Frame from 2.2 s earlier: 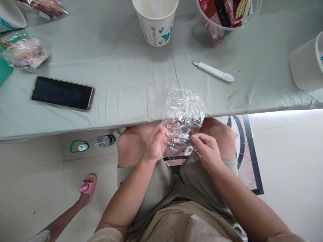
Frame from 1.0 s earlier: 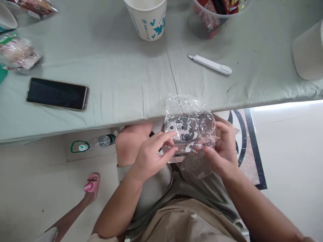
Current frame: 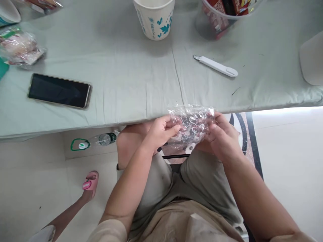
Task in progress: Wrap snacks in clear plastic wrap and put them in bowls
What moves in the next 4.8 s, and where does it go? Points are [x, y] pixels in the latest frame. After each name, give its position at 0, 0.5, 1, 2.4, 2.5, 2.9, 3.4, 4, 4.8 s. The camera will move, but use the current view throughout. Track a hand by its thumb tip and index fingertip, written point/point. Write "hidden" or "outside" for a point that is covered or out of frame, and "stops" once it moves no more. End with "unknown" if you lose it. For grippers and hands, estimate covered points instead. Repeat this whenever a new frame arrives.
clear plastic wrap: [191, 125] [200, 140] [196, 112] outside outside hidden hidden hidden hidden
clear plastic wrap: [22, 48] [22, 48] [22, 48] [22, 48] [22, 48] [22, 48] [22, 60] [65, 31] [177, 78]
bunch of red and green snack packets: [19, 46] [19, 46] [19, 46] [19, 46] [19, 46] [19, 46] [20, 56] [61, 28] [173, 76]
left hand: [183, 127]/[180, 124] [179, 131]/[180, 134] [183, 107]/[193, 96] [136, 63]/[141, 67] [134, 61]/[140, 68] [116, 57]/[124, 65] [48, 67]/[49, 79] [37, 68]/[43, 82] [168, 74]/[162, 57]
right hand: [205, 125]/[205, 117] [205, 130]/[207, 131] [205, 115]/[212, 105] outside outside outside outside [14, 26]/[33, 27] [177, 34]/[160, 70]

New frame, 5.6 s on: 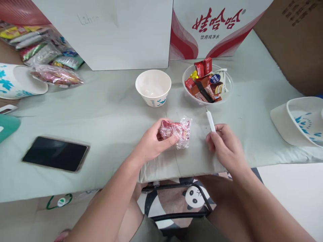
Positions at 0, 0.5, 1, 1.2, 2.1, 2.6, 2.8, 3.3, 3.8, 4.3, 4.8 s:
clear plastic wrap: [179, 132] [179, 133] [179, 132] [180, 133] [167, 115] [176, 124] [178, 126] [181, 134] stops
bunch of red and green snack packets: [174, 130] [176, 131] [176, 131] [176, 133] [164, 116] [172, 124] [175, 127] [179, 133] [177, 133] stops
white utility knife: [211, 124] [197, 153] [195, 158] [192, 159] [184, 162] [212, 128] [205, 124] stops
left hand: [180, 136]/[173, 127] [177, 137]/[175, 128] [178, 138]/[176, 128] [179, 141]/[178, 128] [162, 118]/[161, 113] [177, 130]/[170, 120] [178, 133]/[173, 121] [182, 137]/[174, 125] [167, 130]/[163, 118] [173, 135]/[179, 133] [168, 131]/[168, 133]
right hand: [209, 134]/[208, 135] [191, 150]/[188, 152] [188, 149]/[186, 162] [185, 150]/[183, 162] [179, 160]/[178, 171] [209, 132]/[213, 124] [208, 130]/[213, 126] [198, 140]/[199, 144] [202, 136]/[202, 139] [197, 135]/[200, 138] [199, 133]/[201, 136]

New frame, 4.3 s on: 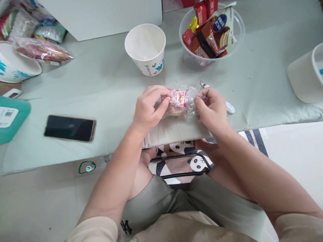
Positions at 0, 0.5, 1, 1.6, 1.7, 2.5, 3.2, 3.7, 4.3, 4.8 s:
clear plastic wrap: [181, 102] [180, 102] [172, 97] [174, 102] [172, 105] [172, 106] [176, 107] [172, 112] [170, 116] [169, 123]
bunch of red and green snack packets: [177, 101] [175, 101] [178, 96] [178, 102] [176, 105] [175, 108] [175, 105] [175, 107] [175, 107] [173, 100]
left hand: [170, 99]/[176, 97] [162, 93]/[164, 98] [127, 82]/[128, 88] [148, 94]/[147, 98] [143, 96]/[139, 101] [150, 90]/[148, 96] [169, 114]/[165, 104] [160, 119]/[166, 115] [156, 146]/[149, 148] [159, 106]/[160, 111]
right hand: [196, 100]/[198, 102] [197, 98]/[200, 100] [205, 93]/[205, 94] [205, 101]/[201, 88] [207, 98]/[204, 90] [205, 82]/[203, 86] [188, 109]/[186, 95] [189, 130]/[180, 130] [188, 132]/[191, 136] [169, 123]/[163, 102]

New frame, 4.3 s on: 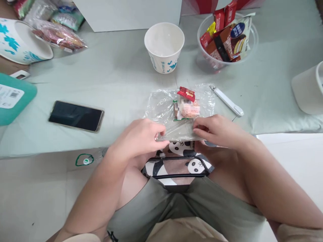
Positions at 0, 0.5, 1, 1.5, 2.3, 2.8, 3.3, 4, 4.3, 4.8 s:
clear plastic wrap: [179, 113] [178, 119] [176, 119] [178, 121] [176, 119] [179, 116] [181, 114] [182, 112] [183, 113] [179, 106]
bunch of red and green snack packets: [187, 105] [185, 97] [183, 102] [183, 103] [184, 100] [194, 92] [266, 56] [219, 24] stops
left hand: [163, 141]/[157, 142] [174, 100]/[173, 105] [168, 104]/[170, 108] [171, 111]/[173, 110] [173, 113]/[174, 109] [182, 107]/[179, 99] [180, 110]/[177, 102] [181, 108]/[179, 102] [181, 108]/[179, 101] [179, 106]/[175, 98]
right hand: [196, 129]/[199, 134] [179, 120]/[175, 98] [180, 113]/[176, 105] [182, 117]/[174, 100] [181, 111]/[180, 100] [192, 102]/[190, 90] [256, 68]/[256, 44] [214, 34]/[209, 29] outside [189, 107]/[185, 101]

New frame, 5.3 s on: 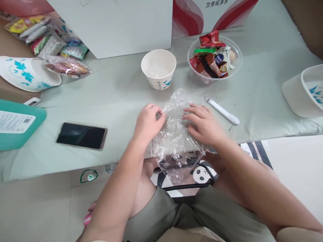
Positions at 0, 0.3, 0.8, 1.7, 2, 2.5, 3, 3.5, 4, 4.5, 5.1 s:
clear plastic wrap: [175, 134] [175, 121] [166, 117] [179, 115] [178, 114] [178, 117] [176, 111] [176, 117] [176, 123] [176, 118] [179, 112]
left hand: [162, 114]/[162, 117] [149, 95]/[145, 102] [133, 95]/[133, 101] [159, 130]/[151, 103] [165, 134]/[159, 108] [125, 117]/[132, 132] [154, 109]/[147, 95] [142, 104]/[143, 101] [140, 109]/[135, 110] [143, 94]/[135, 101] [142, 97]/[141, 105]
right hand: [191, 124]/[182, 121] [200, 111]/[210, 93] [199, 113]/[195, 109] [210, 102]/[214, 98] [210, 102]/[213, 99] [217, 99]/[222, 99] [212, 105]/[214, 100] [210, 113]/[208, 101] [211, 109]/[216, 114] [202, 109]/[204, 110] [208, 104]/[212, 104]

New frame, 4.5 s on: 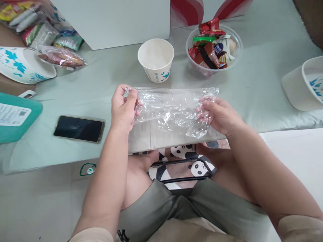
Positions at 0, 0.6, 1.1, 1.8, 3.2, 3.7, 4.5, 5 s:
clear plastic wrap: [173, 110] [176, 105] [176, 110] [162, 124] [174, 121] [174, 121] [178, 110] [179, 113]
left hand: [139, 85]/[131, 93] [138, 89]/[137, 98] [131, 91]/[134, 100] [146, 99]/[135, 84] [177, 114]/[170, 89] [171, 110]/[174, 110] [181, 121]/[182, 102] [179, 110]/[177, 111]
right hand: [199, 101]/[201, 103] [205, 96]/[209, 96] [221, 91]/[212, 101] [195, 114]/[193, 113] [176, 120]/[180, 115] [188, 118]/[180, 123] [180, 120]/[185, 93] [183, 111]/[184, 107]

